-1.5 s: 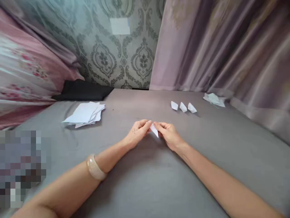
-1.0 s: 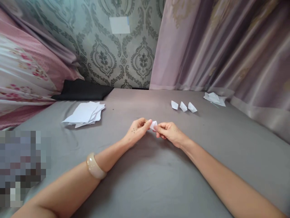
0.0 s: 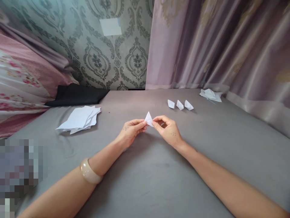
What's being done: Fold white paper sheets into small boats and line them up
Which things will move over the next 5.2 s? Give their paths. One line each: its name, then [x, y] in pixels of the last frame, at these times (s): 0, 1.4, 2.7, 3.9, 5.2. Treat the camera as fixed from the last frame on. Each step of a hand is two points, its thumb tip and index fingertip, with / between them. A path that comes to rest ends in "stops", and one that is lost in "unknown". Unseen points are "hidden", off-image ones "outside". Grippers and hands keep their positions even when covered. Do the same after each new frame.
white folded paper boat: [149, 120] [153, 128] [151, 123] [150, 128] [151, 130]
left hand: [148, 122]/[148, 122] [150, 124]/[151, 130] [150, 126]/[148, 124] [151, 125]/[149, 128] [152, 128]/[151, 128]
right hand: [153, 122]/[154, 122] [154, 127]/[152, 132] [151, 125]/[155, 120] [149, 126]/[149, 131] [152, 126]/[151, 129]

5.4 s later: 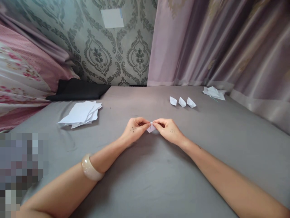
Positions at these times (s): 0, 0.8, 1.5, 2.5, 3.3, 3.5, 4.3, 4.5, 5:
left hand: [153, 124]/[152, 126] [153, 126]/[152, 126] [154, 130]/[152, 128] [154, 130]/[152, 127] [153, 127]/[150, 126] [152, 127]/[151, 126] [154, 128]/[153, 128] [153, 128]/[153, 129] [150, 127]/[152, 127]
right hand: [153, 124]/[150, 126] [154, 125]/[151, 126] [153, 128]/[152, 128] [153, 126]/[152, 128] [151, 130]/[153, 127] [151, 131]/[153, 127] [155, 131]/[155, 129] stops

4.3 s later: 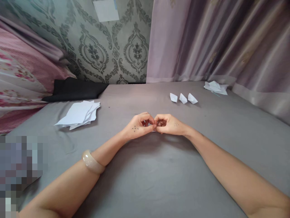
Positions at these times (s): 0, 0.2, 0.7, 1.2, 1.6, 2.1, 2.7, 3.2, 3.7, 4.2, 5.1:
white folded paper boat: [154, 128] [153, 128] [154, 127] [153, 128] [152, 129] [154, 127] [155, 125] [155, 125] [153, 129] [153, 121] [152, 123]
left hand: [155, 126]/[154, 127] [154, 127]/[154, 127] [151, 125]/[153, 126] [147, 126]/[151, 125] [146, 127]/[151, 128] [149, 130]/[151, 130] [149, 129]/[151, 129] [151, 129]/[150, 129] [152, 127]/[152, 128] [148, 120]/[149, 119] [152, 121]/[155, 122]
right hand: [156, 130]/[156, 127] [155, 131]/[156, 127] [155, 130]/[157, 127] [158, 129]/[158, 127] [158, 129]/[151, 127] [157, 129]/[159, 131] [158, 123]/[154, 121] [158, 122]/[153, 121] [155, 126]/[154, 126] [153, 121]/[153, 120] [154, 120]/[150, 120]

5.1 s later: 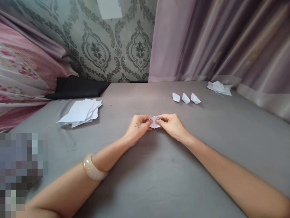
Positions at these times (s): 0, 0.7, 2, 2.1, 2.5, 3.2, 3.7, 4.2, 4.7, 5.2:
white folded paper boat: [155, 122] [153, 123] [155, 126] [155, 126] [156, 126] [156, 128] [157, 128] [157, 125] [156, 125] [152, 125]
left hand: [154, 121]/[157, 121] [150, 123]/[154, 122] [153, 124]/[152, 127] [153, 124]/[151, 127] [154, 124]/[151, 127] [151, 129]/[151, 130] [153, 124]/[154, 126] [157, 130]/[158, 126] [156, 120]/[158, 121] [152, 119]/[153, 122]
right hand: [156, 120]/[152, 120] [156, 122]/[153, 122] [157, 124]/[158, 128] [157, 124]/[159, 128] [157, 124]/[157, 127] [162, 128]/[159, 132] [162, 127]/[155, 127] [162, 128]/[158, 126] [157, 125]/[157, 129] [153, 130]/[154, 133]

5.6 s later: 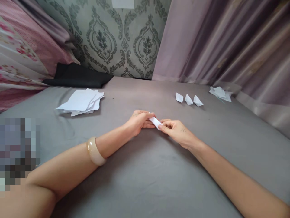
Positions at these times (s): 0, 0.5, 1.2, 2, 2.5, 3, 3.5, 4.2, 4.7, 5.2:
white folded paper boat: [155, 122] [163, 118] [162, 123] [162, 125] [161, 126] [161, 125] [161, 130] [162, 125] [161, 122] [159, 120]
left hand: [155, 115]/[156, 117] [157, 110]/[158, 113] [158, 120]/[155, 123] [160, 127]/[155, 125] [160, 127]/[152, 124] [160, 125]/[151, 122] [165, 126]/[160, 122] [164, 121]/[157, 126] [167, 123]/[161, 126] [158, 111]/[152, 122]
right hand: [157, 125]/[157, 131] [165, 122]/[162, 122] [168, 125]/[170, 129] [166, 128]/[167, 130] [163, 128]/[164, 123] [164, 127]/[161, 127] [160, 131]/[159, 133] [161, 128]/[159, 129] [161, 131]/[159, 130] [159, 124]/[156, 131]

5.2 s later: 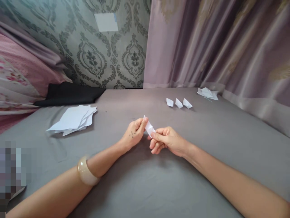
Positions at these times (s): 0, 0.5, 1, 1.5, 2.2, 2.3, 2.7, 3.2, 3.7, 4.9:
white folded paper boat: [150, 128] [154, 126] [152, 130] [153, 132] [152, 136] [152, 135] [154, 137] [154, 138] [152, 129] [151, 126]
left hand: [148, 119]/[144, 130] [154, 122]/[151, 121] [152, 124]/[152, 123] [150, 132]/[156, 128] [151, 127]/[153, 131] [151, 127]/[153, 132] [151, 132]/[155, 136] [152, 127]/[153, 133] [146, 124]/[146, 125] [143, 124]/[145, 123]
right hand: [150, 133]/[148, 140] [157, 132]/[155, 138] [153, 132]/[153, 140] [155, 131]/[155, 139] [153, 133]/[155, 142] [154, 134]/[156, 142] [152, 130]/[155, 137] [152, 131]/[153, 137] [155, 132]/[150, 133] [155, 131]/[150, 125]

